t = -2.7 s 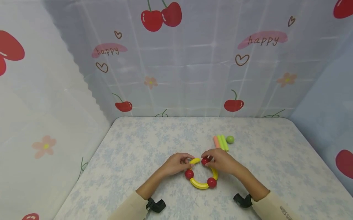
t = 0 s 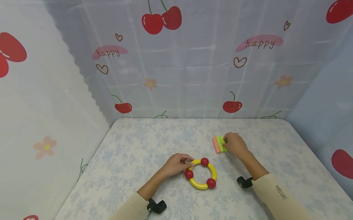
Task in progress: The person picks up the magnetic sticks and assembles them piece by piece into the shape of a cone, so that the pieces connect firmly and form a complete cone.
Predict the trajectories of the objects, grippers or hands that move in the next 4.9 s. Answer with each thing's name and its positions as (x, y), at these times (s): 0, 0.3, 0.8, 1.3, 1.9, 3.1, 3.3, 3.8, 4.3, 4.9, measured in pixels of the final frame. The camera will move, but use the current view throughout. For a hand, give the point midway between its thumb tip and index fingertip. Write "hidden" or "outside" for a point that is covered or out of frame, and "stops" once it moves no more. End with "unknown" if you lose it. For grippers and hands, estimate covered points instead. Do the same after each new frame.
light green magnetic stick: (223, 144) (223, 144) (222, 141) (221, 138) (221, 138) (209, 147) (207, 148) (206, 152) stops
right hand: (225, 144) (225, 144) (225, 143) (224, 140) (224, 141) (210, 151) (208, 152) (208, 154) (207, 155) (207, 160)

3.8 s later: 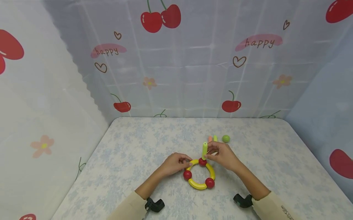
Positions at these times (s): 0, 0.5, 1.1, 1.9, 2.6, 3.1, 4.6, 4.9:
red magnetic ball: (202, 162) (202, 162) (202, 162) (205, 163) (210, 164) (211, 169) (213, 176) (213, 176)
light green magnetic stick: (205, 151) (204, 152) (204, 153) (207, 154) (212, 156) (214, 161) (216, 169) (216, 169)
left hand: (194, 163) (194, 163) (193, 163) (191, 170) (191, 164) (194, 159) (195, 162) (195, 162)
right hand: (206, 154) (206, 154) (206, 159) (210, 159) (216, 160) (217, 165) (219, 145) (218, 143)

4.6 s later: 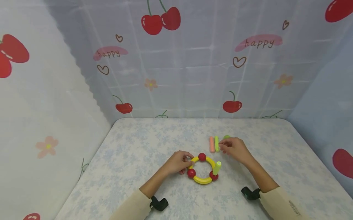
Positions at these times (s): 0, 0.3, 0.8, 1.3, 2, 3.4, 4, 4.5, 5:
light green magnetic stick: (217, 144) (217, 144) (216, 144) (216, 144) (216, 144) (209, 143) (205, 143) (204, 145) (203, 147)
right hand: (220, 146) (219, 143) (219, 142) (217, 144) (218, 143) (211, 139) (207, 141) (205, 146) (204, 148)

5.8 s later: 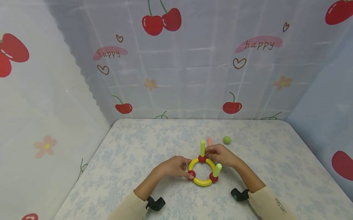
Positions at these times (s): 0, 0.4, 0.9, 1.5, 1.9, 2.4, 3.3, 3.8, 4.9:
yellow magnetic ring with red balls: (202, 172) (202, 171) (200, 169) (197, 167) stops
red magnetic ball: (213, 178) (213, 179) (206, 180) (198, 180) (189, 179) (186, 178) (184, 178) (184, 179) (185, 173)
light green magnetic stick: (217, 170) (215, 172) (207, 173) (198, 172) (188, 171) (186, 171) (182, 171) (182, 171) (183, 165)
light green magnetic stick: (202, 148) (204, 148) (208, 149) (210, 151) (210, 158) (210, 161) (209, 165) (209, 166) (210, 168)
left hand: (194, 169) (193, 168) (189, 164) (188, 160) (189, 158) (189, 158) (188, 160) stops
right hand: (206, 155) (207, 156) (209, 154) (209, 157) (209, 161) (209, 162) (207, 163) (204, 161) (210, 163)

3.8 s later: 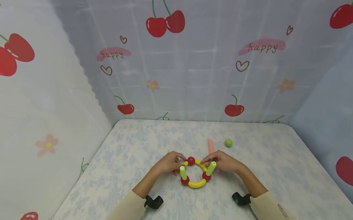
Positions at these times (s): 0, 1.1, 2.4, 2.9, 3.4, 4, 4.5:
pink magnetic stick: (211, 146) (211, 146) (210, 147) (211, 151) (209, 148) (206, 147) (202, 149)
right hand: (205, 164) (211, 166) (212, 145) (212, 148) (210, 145) (207, 147) (203, 149)

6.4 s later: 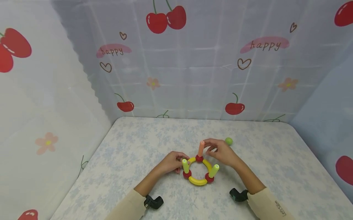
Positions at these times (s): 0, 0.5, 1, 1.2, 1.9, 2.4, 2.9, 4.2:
green magnetic ball: (229, 141) (229, 141) (229, 141) (229, 141) (227, 143) (226, 144) (219, 138) (206, 137)
right hand: (205, 149) (213, 139) (221, 135) (225, 136) (227, 144) (226, 144) (220, 138) (209, 138)

